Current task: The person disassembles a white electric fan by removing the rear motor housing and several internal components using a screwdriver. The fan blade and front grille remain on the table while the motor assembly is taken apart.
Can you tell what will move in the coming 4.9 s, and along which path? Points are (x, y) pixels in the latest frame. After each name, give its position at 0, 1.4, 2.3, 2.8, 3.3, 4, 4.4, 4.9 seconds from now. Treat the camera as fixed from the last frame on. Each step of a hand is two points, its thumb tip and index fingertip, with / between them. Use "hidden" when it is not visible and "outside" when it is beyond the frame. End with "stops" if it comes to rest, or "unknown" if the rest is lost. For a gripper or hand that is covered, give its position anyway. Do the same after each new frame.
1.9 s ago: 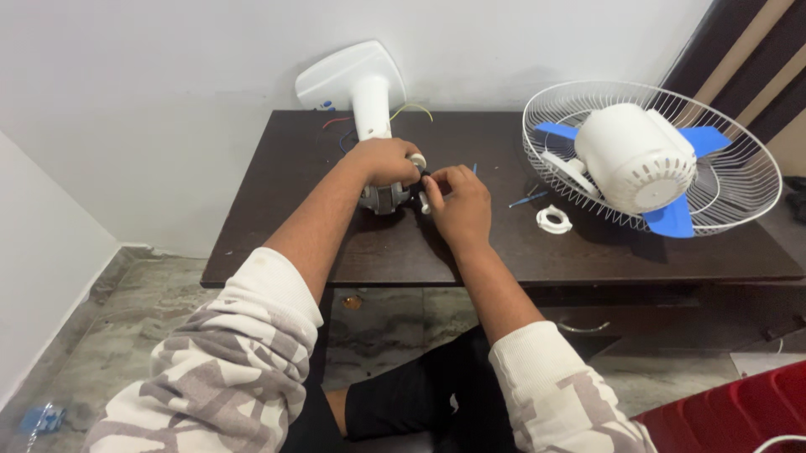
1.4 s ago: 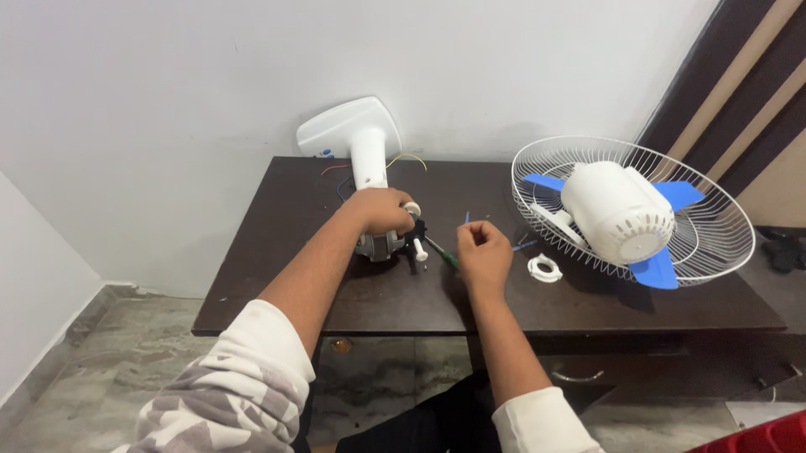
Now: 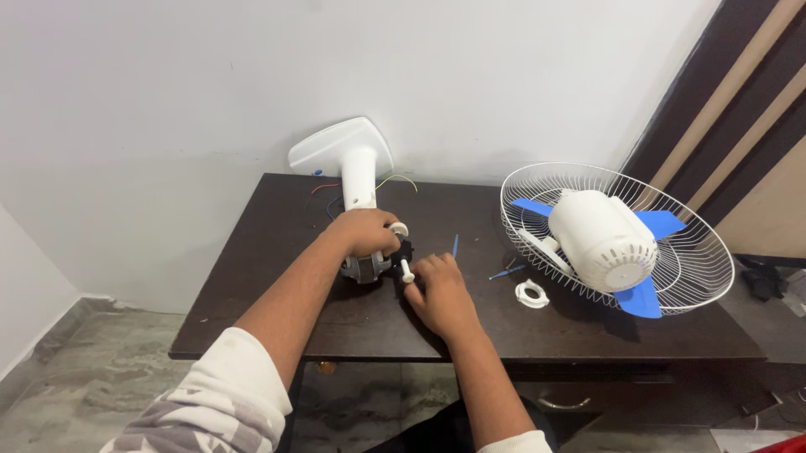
green-handled screwdriver: (435, 283) (435, 283) (435, 283) (435, 283) (435, 283) (435, 283) (429, 289) (419, 292)
left hand: (385, 253)/(395, 233) (389, 251)/(396, 234) (387, 251)/(394, 231) (387, 250)/(395, 229) (400, 243)/(405, 226) (413, 254)/(402, 233) stops
right hand: (409, 284)/(414, 276) (474, 253)/(475, 250) (455, 257)/(458, 259) (459, 256)/(463, 256) (463, 256)/(469, 254) (433, 268)/(459, 270) (429, 305)/(444, 298) (433, 291)/(437, 306)

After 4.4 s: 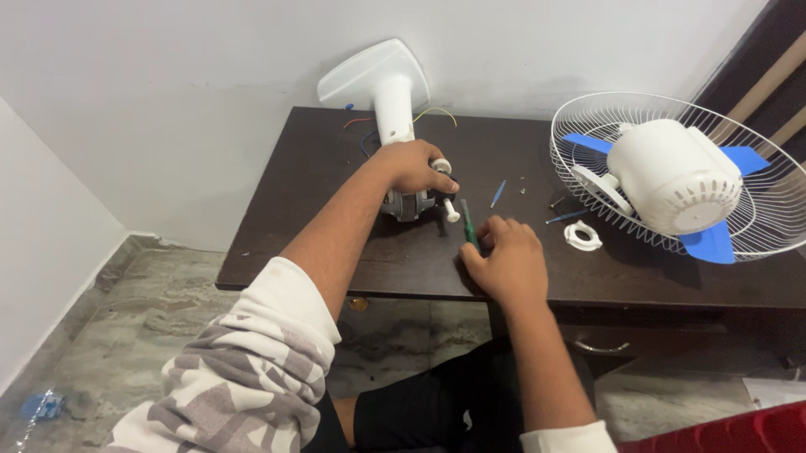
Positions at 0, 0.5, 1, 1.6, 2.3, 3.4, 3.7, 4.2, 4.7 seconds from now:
green-handled screwdriver: (470, 230) (459, 232) (464, 230) (463, 232) (459, 232) (454, 221) stops
right hand: (468, 247)/(483, 241) (474, 233)/(476, 248) (479, 233)/(474, 255) (471, 236)/(473, 249) (462, 235)/(471, 250) (460, 221)/(470, 235) (458, 226)/(468, 236) (456, 228)/(464, 237) (448, 232)/(460, 232)

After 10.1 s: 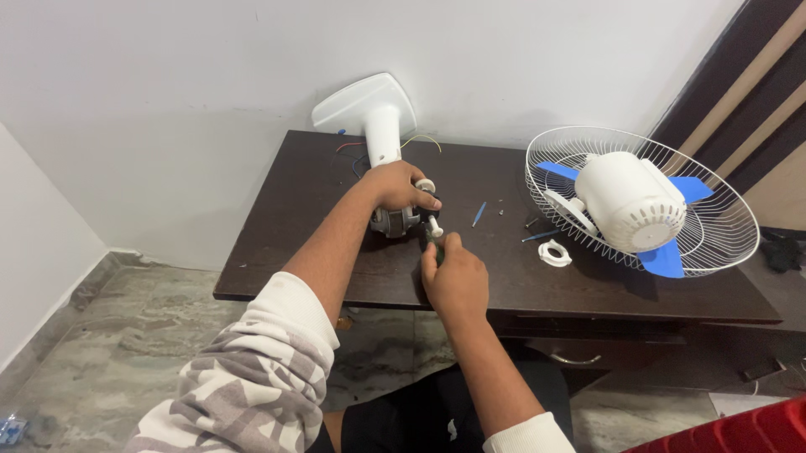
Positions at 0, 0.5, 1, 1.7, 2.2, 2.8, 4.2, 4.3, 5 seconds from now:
right hand: (431, 246)/(443, 248) (431, 246)/(444, 253) (435, 248)/(444, 241) (430, 254)/(439, 247) (422, 235)/(444, 230) (426, 224)/(449, 198) (426, 221)/(453, 190) (424, 219)/(452, 190) (420, 226)/(453, 195)

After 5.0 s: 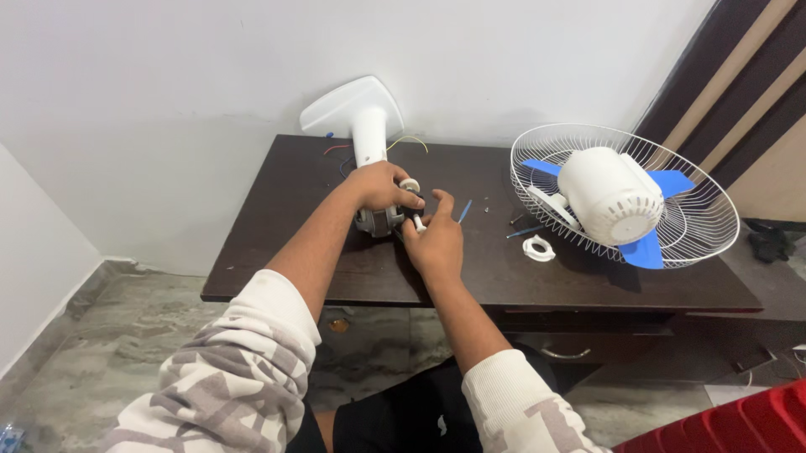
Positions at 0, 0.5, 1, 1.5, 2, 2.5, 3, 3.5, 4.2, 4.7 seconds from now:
right hand: (408, 223)/(439, 193) (409, 226)/(437, 194) (408, 229)/(442, 192) (413, 233)/(443, 199) (414, 235)/(426, 215) (432, 233)/(436, 229) (485, 225)/(489, 218) (478, 229)/(488, 215) (463, 229)/(487, 209) (462, 225)/(487, 201)

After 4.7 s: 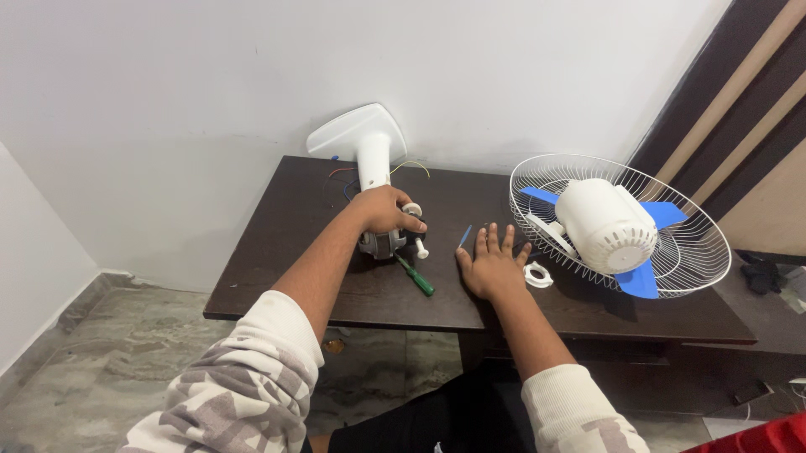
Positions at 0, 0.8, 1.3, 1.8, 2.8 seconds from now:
right hand: (460, 250)/(485, 228) (464, 249)/(486, 233) (462, 250)/(484, 231) (460, 248)/(486, 227) outside/(439, 451)

